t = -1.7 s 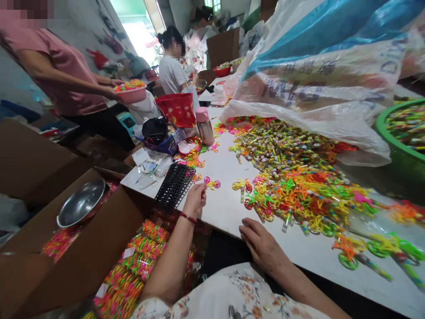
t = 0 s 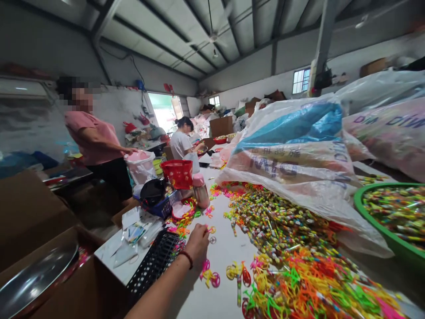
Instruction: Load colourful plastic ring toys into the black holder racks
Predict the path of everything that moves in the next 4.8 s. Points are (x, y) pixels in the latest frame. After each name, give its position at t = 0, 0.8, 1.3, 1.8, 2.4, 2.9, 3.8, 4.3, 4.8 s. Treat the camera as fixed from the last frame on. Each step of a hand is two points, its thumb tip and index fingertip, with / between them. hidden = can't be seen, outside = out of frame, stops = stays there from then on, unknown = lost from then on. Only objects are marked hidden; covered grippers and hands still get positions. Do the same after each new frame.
pink and yellow toy bicycle: (209, 275) (209, 275) (212, 273) (216, 269) (207, 279) (222, 308) outside (262, 318) hidden
left hand: (206, 233)/(208, 236) (211, 240)/(211, 229) (210, 248)/(204, 246) (220, 275)/(211, 266) (208, 281)/(205, 272) (222, 295)/(220, 287) (230, 309)/(233, 304) (217, 288)/(219, 282) (166, 275)/(150, 260)

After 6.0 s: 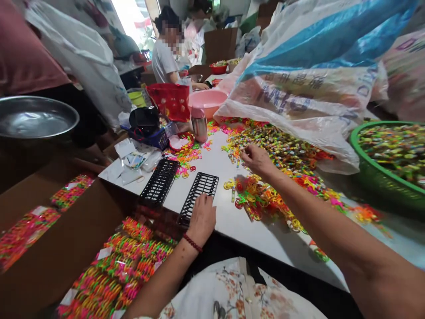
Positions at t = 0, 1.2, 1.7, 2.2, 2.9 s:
small candy tube: (242, 153) (242, 198) (254, 217) (267, 237) (262, 236)
yellow toy bicycle with red wheel: (234, 185) (238, 185) (231, 191) (223, 197) (223, 197)
left hand: (211, 206)/(213, 200) (234, 188)/(232, 183) unknown
right hand: (243, 154)/(243, 153) (237, 202)/(235, 204) unknown

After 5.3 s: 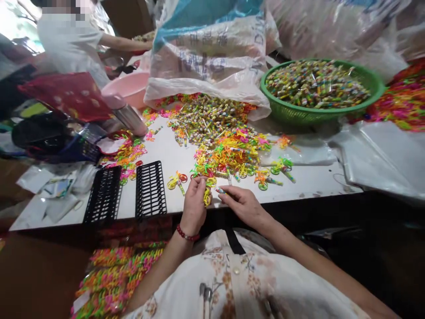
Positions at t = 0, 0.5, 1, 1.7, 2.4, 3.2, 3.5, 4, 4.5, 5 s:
black slotted holder rack: (150, 189) (150, 189) (150, 189) (150, 189) (150, 189) (152, 187) (161, 176) (158, 177) (157, 173) (159, 172)
yellow toy bicycle with green wheel: (208, 191) (208, 190) (209, 191) (203, 193) (198, 199) (154, 179) (153, 160) (117, 193) (105, 199) (108, 198)
small candy tube: (220, 191) (218, 192) (218, 191) (216, 190) (212, 196) hidden hidden hidden hidden hidden
left hand: (208, 177)/(209, 180) (208, 181)/(209, 180) (208, 180)/(209, 180) (207, 181)/(207, 181) (207, 182)/(206, 182) (165, 203)/(151, 194) (169, 194)/(157, 182) (167, 200)/(134, 190) (160, 205)/(122, 196) (156, 207)/(124, 194)
right hand: (221, 195)/(216, 190) (218, 196)/(215, 200) (219, 196)/(214, 191) (220, 194)/(217, 190) (216, 201)/(211, 200) (173, 182)/(176, 181) (169, 165)/(176, 162) (150, 193)/(156, 188) (140, 200)/(141, 199) (145, 199)/(143, 202)

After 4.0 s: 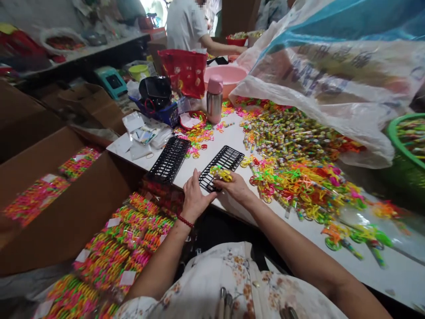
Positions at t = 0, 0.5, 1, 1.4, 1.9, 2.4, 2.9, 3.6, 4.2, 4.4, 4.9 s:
black slotted holder rack: (220, 168) (221, 164) (222, 163) (225, 165) (233, 167) stops
yellow toy bicycle with green wheel: (221, 175) (198, 171) (199, 170) (204, 167) (204, 167) hidden hidden hidden hidden hidden hidden
yellow toy bicycle with red wheel: (248, 162) (248, 162) (248, 162) (248, 162) (251, 158) (250, 152) (216, 185) (210, 188) (216, 190) stops
green and yellow toy bicycle: hidden hidden hidden hidden hidden hidden hidden hidden (276, 168) (276, 168) (299, 149)
left hand: (216, 192)/(197, 168) (208, 193)/(187, 168) (204, 192)/(189, 168) (213, 193)/(187, 168) (207, 180)/(211, 172) (205, 179)/(211, 168) (204, 180)/(210, 167) (209, 184)/(209, 165) (214, 182)/(217, 173) (216, 179)/(216, 161) (216, 179)/(209, 157)
right hand: (214, 180)/(216, 177) (198, 179)/(198, 179) (201, 181)/(198, 182) (218, 176)/(216, 172) (257, 161)/(257, 161) (240, 157)/(243, 158) (214, 193)/(213, 193) (213, 195)/(209, 193) (274, 173)/(268, 173) (279, 167)/(276, 166) (291, 160)/(289, 164)

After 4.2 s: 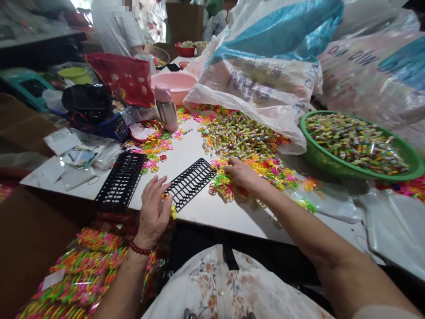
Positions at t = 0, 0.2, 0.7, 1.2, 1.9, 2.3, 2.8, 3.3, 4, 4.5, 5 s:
green and yellow toy bicycle: (221, 178) (221, 178) (239, 152) (211, 161) (166, 189) (164, 187) hidden hidden hidden hidden hidden
yellow and red toy bicycle: hidden hidden hidden hidden hidden hidden (222, 180) (181, 193) (180, 195) (176, 201) (176, 201)
left hand: (170, 197)/(172, 187) (173, 194)/(169, 174) (174, 192)/(160, 172) (175, 193)/(155, 171) (175, 193)/(158, 170) (175, 195)/(169, 174) (174, 194)/(173, 175) unknown
right hand: (231, 174)/(227, 174) (233, 167)/(231, 167) (241, 159)/(240, 163) (210, 173)/(214, 176) (168, 193)/(168, 193) (202, 191)/(200, 188) (228, 180)/(224, 179) (177, 201)/(181, 201) (181, 204)/(184, 207) (178, 211)/(179, 207) (226, 194)/(224, 194)

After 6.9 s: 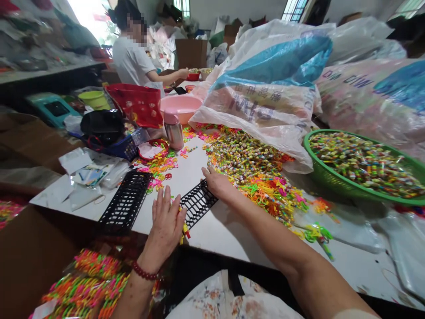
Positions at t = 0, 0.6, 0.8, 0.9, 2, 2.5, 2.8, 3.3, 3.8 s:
green toy bicycle: (211, 169) (205, 207) (205, 206) (205, 206) (186, 223) (183, 225) (185, 221) stops
orange toy bicycle with green wheel: hidden hidden hidden hidden hidden hidden hidden (281, 196) (229, 193)
left hand: (183, 211)/(183, 197) (176, 219)/(180, 200) (176, 218)/(178, 198) (175, 218)/(179, 198) (176, 221)/(177, 197) (177, 223)/(176, 198) (187, 229)/(194, 216) (186, 222)/(190, 204) (182, 210)/(176, 189)
right hand: (209, 178)/(204, 171) (220, 217)/(211, 214) (212, 215)/(213, 211) (212, 214)/(213, 211) (182, 231)/(185, 231) (183, 239)/(183, 234) (188, 234)/(184, 227) (277, 203)/(273, 200) (222, 202)/(222, 201)

